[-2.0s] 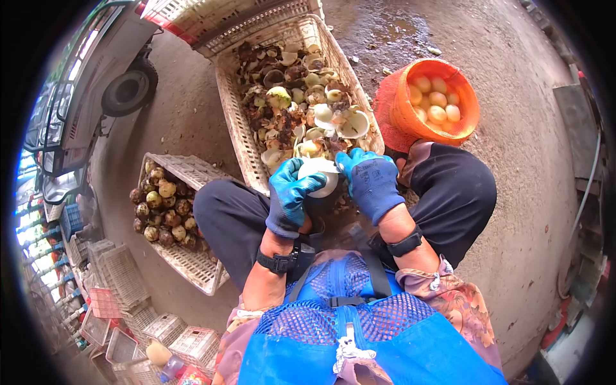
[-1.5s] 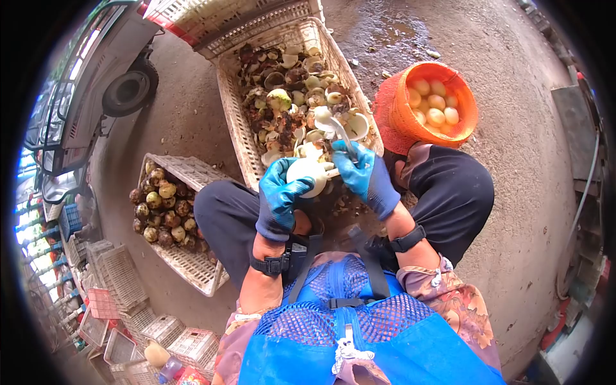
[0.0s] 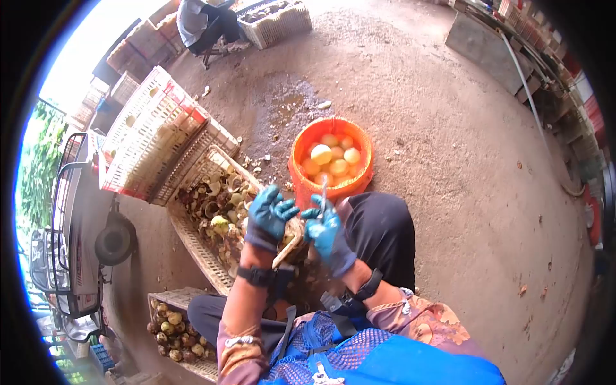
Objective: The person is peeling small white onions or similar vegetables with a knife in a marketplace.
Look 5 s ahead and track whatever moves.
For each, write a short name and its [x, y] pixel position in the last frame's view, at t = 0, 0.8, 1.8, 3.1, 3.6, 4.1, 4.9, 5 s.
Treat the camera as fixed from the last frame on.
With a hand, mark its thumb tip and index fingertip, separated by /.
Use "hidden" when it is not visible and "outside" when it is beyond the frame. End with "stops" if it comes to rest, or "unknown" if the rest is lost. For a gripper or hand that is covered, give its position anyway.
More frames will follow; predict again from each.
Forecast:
curved paring knife: [323, 199] [254, 261] [246, 246] hidden [231, 291] [233, 283] [243, 273] [241, 271]
pale green onion bulb: hidden hidden [159, 327] [195, 299] [218, 285] [219, 281] [229, 276] [229, 275]
left hand: [265, 191]/[275, 189] outside [167, 329]/[160, 323] [176, 301]/[185, 286] [203, 286]/[206, 276] [208, 285]/[208, 277] [216, 278]/[222, 271] [218, 278]/[223, 270]
right hand: [307, 221]/[312, 197] [267, 278]/[258, 257] [262, 262]/[254, 246] [228, 312]/[209, 300] [255, 296]/[239, 282] [257, 290]/[248, 279] [260, 279]/[251, 267] [259, 280]/[251, 269]

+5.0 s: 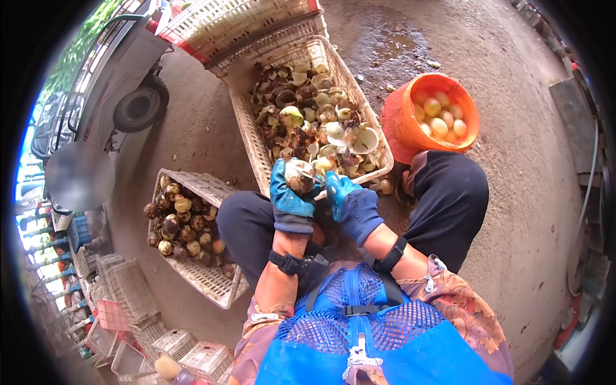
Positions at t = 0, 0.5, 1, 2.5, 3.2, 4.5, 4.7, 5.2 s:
curved paring knife: [316, 178] [319, 177] [319, 173] [349, 145] [324, 183] [355, 155] [356, 149] [334, 177]
pale green onion bulb: [299, 176] [303, 176] [307, 173] [310, 176] [302, 178] [334, 175] [332, 165] [303, 181]
left hand: [285, 175]/[292, 168] [283, 162]/[295, 161] [287, 160]/[295, 157] [289, 168]/[303, 156] [293, 171]/[289, 159] [310, 168]/[313, 151] [301, 171]/[324, 159] [277, 168]/[305, 165]
right hand: [333, 197]/[330, 180] [339, 190]/[334, 175] [322, 192]/[324, 179] [351, 159]/[351, 146] [350, 192]/[341, 176] [350, 165]/[332, 164] [352, 159]/[330, 153] [336, 186]/[333, 166]

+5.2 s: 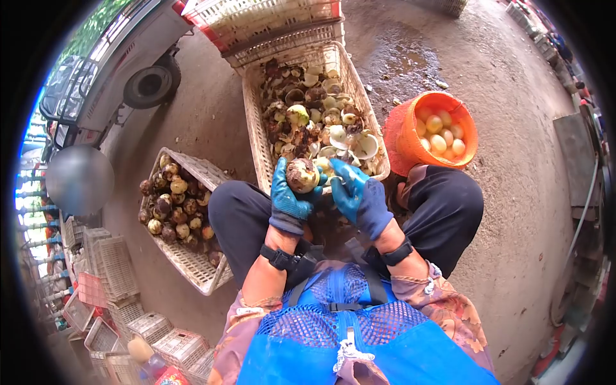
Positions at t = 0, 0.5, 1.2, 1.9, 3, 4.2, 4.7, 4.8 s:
curved paring knife: [333, 173] [313, 188] [311, 186] [315, 167] [337, 162] hidden [328, 177] [324, 174]
pale green onion bulb: [302, 175] [298, 176] [301, 177] [307, 175] [324, 177] [310, 168] stops
left hand: [279, 159]/[306, 161] [275, 160]/[309, 165] [281, 160]/[305, 162] [288, 157]/[308, 157] [316, 172]/[317, 165] [293, 154]/[315, 159] [297, 158]/[315, 161] [296, 159]/[317, 164]
right hand: [334, 182]/[333, 163] [329, 202]/[326, 185] [326, 199]/[324, 182] [327, 186]/[327, 180] [338, 172]/[338, 163] [342, 180]/[338, 168] [337, 186]/[334, 178] [336, 186]/[335, 178]

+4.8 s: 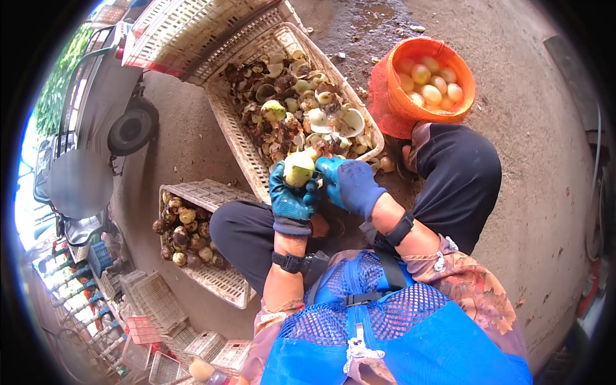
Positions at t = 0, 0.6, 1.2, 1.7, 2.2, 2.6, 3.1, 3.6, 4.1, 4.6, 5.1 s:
curved paring knife: [310, 169] [316, 168] [319, 160] [325, 147] [324, 142] [324, 144] [324, 146] [321, 150] [325, 132] [350, 121] [350, 124]
pale green onion bulb: [298, 169] [286, 168] [292, 168] [295, 164] [312, 168] [318, 168] [302, 169] [314, 171] [328, 181] [319, 171] [306, 171]
left hand: [276, 163]/[300, 160] [265, 167]/[291, 161] [273, 165]/[295, 163] [279, 165]/[296, 161] [296, 167]/[301, 157] [307, 174]/[309, 161] [285, 171]/[297, 156] [290, 168]/[309, 156] [337, 193]/[325, 169] [299, 172]/[312, 156] [294, 173]/[297, 161]
right hand: [327, 178]/[323, 171] [336, 173]/[330, 158] [341, 166]/[334, 151] [337, 161]/[336, 153] [321, 163]/[321, 152] [329, 155]/[326, 146] [324, 166]/[319, 158] [329, 169]/[325, 161] [333, 152]/[331, 144] [340, 139]/[336, 140] [339, 148]/[333, 139]

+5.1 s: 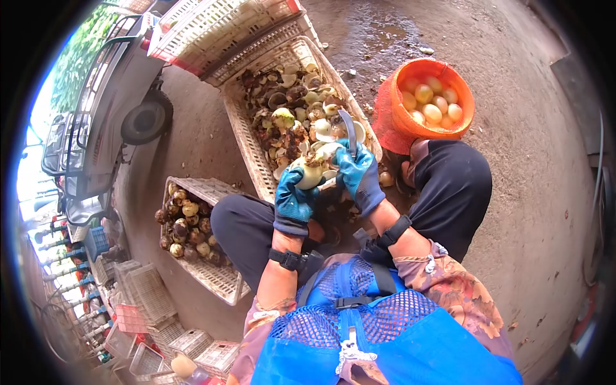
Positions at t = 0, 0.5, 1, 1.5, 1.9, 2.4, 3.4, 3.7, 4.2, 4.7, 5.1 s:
curved paring knife: [350, 133] [300, 163] [334, 131] [315, 172] [311, 171] [305, 169] [330, 160] [337, 140] [331, 146] [306, 171] [310, 176]
left hand: [295, 174]/[300, 163] [304, 175]/[307, 163] [304, 183]/[308, 161] [279, 169]/[298, 160] [286, 170]/[309, 162] [281, 168]/[301, 160] [303, 181]/[303, 163] [318, 183]/[299, 153] [311, 180]/[302, 149] [287, 176]/[296, 163] [286, 175]/[297, 165]
right hand: [338, 154]/[333, 146] [318, 177]/[314, 163] [338, 148]/[341, 148] [321, 177]/[317, 160] [333, 180]/[328, 159] [323, 181]/[317, 157] [344, 172]/[341, 162] [324, 163]/[322, 154] [322, 163]/[312, 151] [325, 183]/[315, 158] [329, 180]/[315, 159]

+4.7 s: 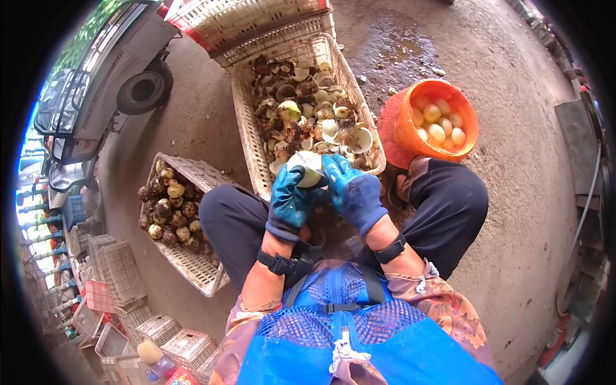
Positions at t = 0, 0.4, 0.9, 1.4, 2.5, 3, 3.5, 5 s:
curved paring knife: [314, 170] [316, 176] [313, 175] [337, 149] [336, 155] [337, 159] [319, 180] [349, 160]
pale green onion bulb: [306, 169] [305, 174] [304, 175] [306, 173] [309, 167] [315, 174] [309, 176] [325, 176]
left hand: [296, 172]/[305, 160] [292, 171]/[304, 163] [292, 169]/[306, 160] [294, 175]/[308, 162] [300, 175]/[303, 151] [310, 184]/[311, 148] [303, 178]/[309, 160] [342, 191]/[305, 148]
right hand: [330, 185]/[325, 158] [334, 182]/[323, 160] [331, 184]/[323, 166] [337, 171]/[333, 160] [324, 179]/[320, 161] [330, 181]/[326, 154] [329, 194]/[329, 166] [336, 183]/[326, 155]

